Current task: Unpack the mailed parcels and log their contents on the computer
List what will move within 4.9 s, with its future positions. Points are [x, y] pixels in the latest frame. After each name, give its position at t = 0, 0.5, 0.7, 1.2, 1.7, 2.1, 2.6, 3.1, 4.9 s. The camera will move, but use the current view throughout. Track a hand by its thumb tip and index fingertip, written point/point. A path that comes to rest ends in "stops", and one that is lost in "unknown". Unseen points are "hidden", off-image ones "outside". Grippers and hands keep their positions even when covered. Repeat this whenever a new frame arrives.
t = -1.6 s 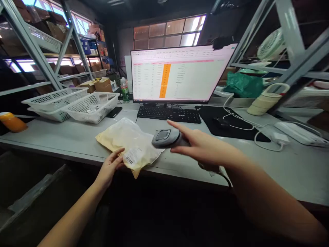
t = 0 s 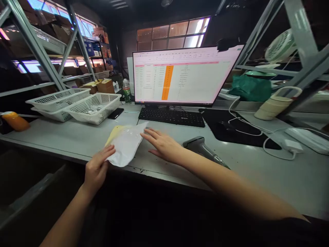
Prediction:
white and yellow plastic mailer bag: [125, 143] [103, 154] [103, 157] [131, 193] [137, 186] [151, 171] [144, 183] [151, 184] [124, 167]
left hand: [108, 159]/[114, 150] [32, 156]/[45, 152] [39, 152]/[48, 151] [135, 173]/[143, 164] [134, 162]/[136, 168] [91, 157]/[93, 161] [124, 169]/[127, 174] [121, 178]/[125, 180] [107, 168]/[112, 165]
right hand: [149, 150]/[139, 135] [140, 136]/[143, 137] [145, 133]/[147, 135] [131, 175]/[138, 184] [139, 167]/[150, 179] [199, 133]/[205, 151] [173, 154]/[180, 166] [179, 154]/[178, 165] [152, 169]/[141, 166]

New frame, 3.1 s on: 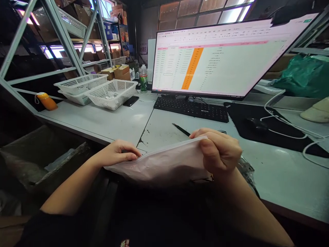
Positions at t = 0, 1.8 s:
white and yellow plastic mailer bag: [167, 165] [143, 146]
left hand: [138, 156]/[142, 159] [129, 144]/[132, 143]
right hand: [202, 140]/[198, 151] [168, 152]/[157, 149]

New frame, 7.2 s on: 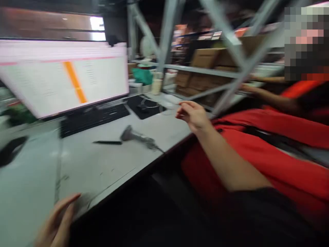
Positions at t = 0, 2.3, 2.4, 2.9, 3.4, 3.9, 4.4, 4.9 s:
gray barcode scanner: [136, 137] [136, 137] [136, 137] [136, 137] [136, 135] [135, 133] [126, 148] [116, 147]
small taped cardboard box: hidden hidden hidden hidden [92, 150] [74, 176] [52, 175] [58, 160]

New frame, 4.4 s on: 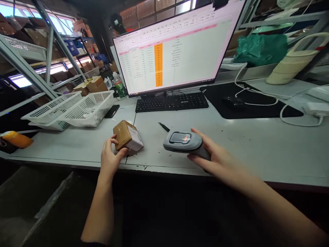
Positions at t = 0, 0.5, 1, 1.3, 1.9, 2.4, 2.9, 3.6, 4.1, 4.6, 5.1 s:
gray barcode scanner: [191, 145] [180, 138] [170, 141] [183, 142] [216, 138] [241, 135] stops
black utility knife: [164, 127] [164, 127] [164, 127] [164, 127] [164, 127] [164, 127] [164, 127] [164, 127] [166, 128] [162, 138] [166, 139]
small taped cardboard box: [128, 137] [133, 129] [129, 136] [128, 136] [137, 151] [141, 154] [140, 155] [141, 153] [141, 149] stops
left hand: [123, 146]/[117, 143] [147, 143]/[146, 131] [125, 140]/[125, 141] [123, 142]/[124, 142] [124, 159]/[133, 139] [123, 156]/[136, 142] [125, 157]/[135, 144] [145, 160]/[138, 144] [147, 158]/[140, 145] unknown
right hand: [188, 152]/[190, 128] [177, 142]/[171, 137] [173, 151]/[163, 140] [184, 153]/[172, 138] unknown

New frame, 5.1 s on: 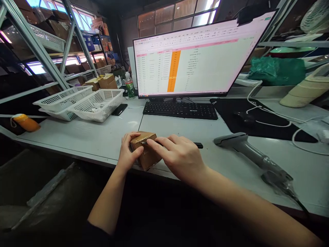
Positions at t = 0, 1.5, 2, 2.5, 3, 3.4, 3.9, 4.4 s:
black utility knife: [177, 143] [197, 135] [177, 150] [174, 153] [191, 165] [184, 163] [195, 160] [187, 162]
small taped cardboard box: [146, 150] [146, 151] [149, 141] [152, 146] [152, 144] stops
left hand: [143, 146]/[140, 136] [141, 147]/[138, 137] [139, 148]/[139, 138] [154, 155]/[156, 147] [151, 156]/[156, 138] [152, 154]/[158, 138] stops
right hand: [161, 145]/[150, 140] [180, 138]/[170, 133] [170, 142]/[166, 141] [165, 141]/[160, 141] [173, 163]/[163, 158] [168, 160]/[158, 156] [176, 155]/[167, 150] [168, 159]/[160, 154]

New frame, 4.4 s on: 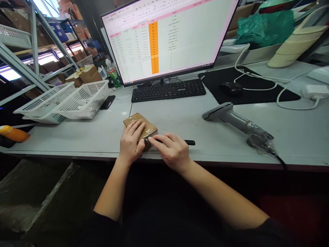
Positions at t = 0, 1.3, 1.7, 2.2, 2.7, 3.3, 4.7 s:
black utility knife: [172, 141] [183, 131] [199, 127] [183, 131] [172, 122] [184, 134] [196, 122]
small taped cardboard box: [141, 130] [143, 127] [143, 129] [143, 129] [148, 133] [152, 134] [139, 142]
left hand: [142, 138]/[144, 123] [148, 132]/[148, 123] [145, 134]/[145, 126] [143, 135]/[143, 128] [142, 135]/[140, 125] [148, 148]/[148, 140] [140, 132]/[143, 125]
right hand: [157, 142]/[148, 139] [160, 131]/[159, 131] [173, 124]/[172, 124] [161, 131]/[160, 131] [171, 121]/[166, 124] [158, 136]/[152, 135] [148, 144]/[145, 133]

